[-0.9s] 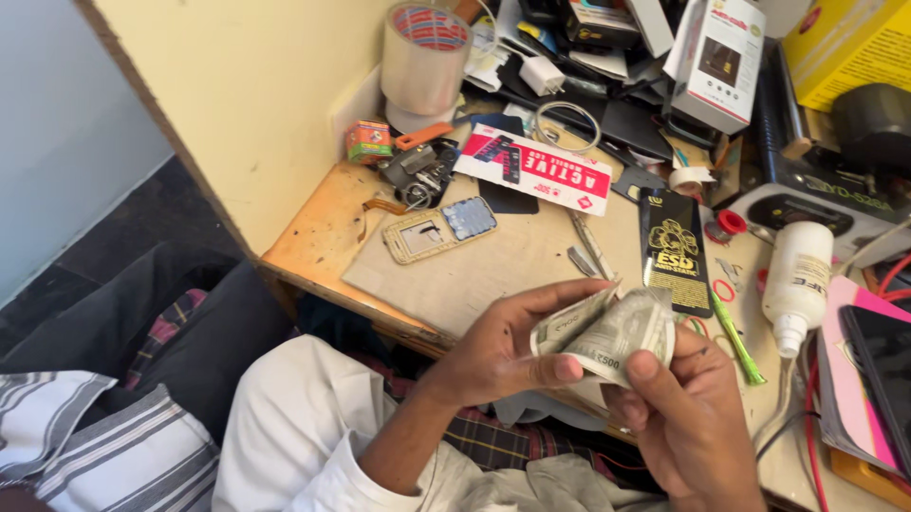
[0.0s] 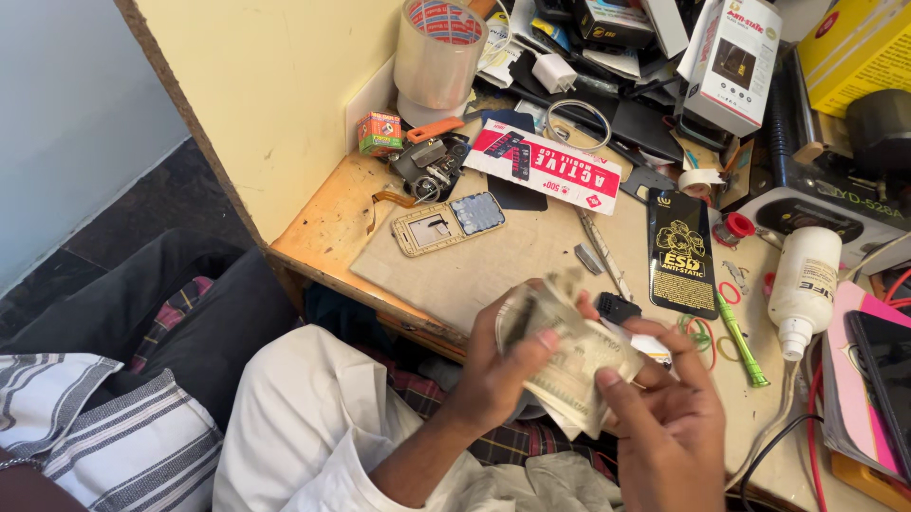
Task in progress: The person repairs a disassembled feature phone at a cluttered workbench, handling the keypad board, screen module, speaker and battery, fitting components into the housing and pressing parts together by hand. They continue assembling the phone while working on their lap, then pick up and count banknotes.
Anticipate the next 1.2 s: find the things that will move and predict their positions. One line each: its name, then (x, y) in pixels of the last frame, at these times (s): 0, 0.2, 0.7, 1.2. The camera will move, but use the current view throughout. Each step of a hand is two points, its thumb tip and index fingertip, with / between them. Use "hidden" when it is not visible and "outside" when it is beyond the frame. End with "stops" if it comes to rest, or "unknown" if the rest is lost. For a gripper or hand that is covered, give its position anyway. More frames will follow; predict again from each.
bunch of banknotes: (567, 356) (525, 350) (525, 374) (519, 494)
left hand: (549, 340)/(575, 299) (516, 317)/(537, 282) (540, 337)/(538, 298) (473, 434)/(486, 406)
right hand: (607, 388)/(620, 345) (562, 367)/(561, 360) (544, 368)/(551, 347) outside/(597, 472)

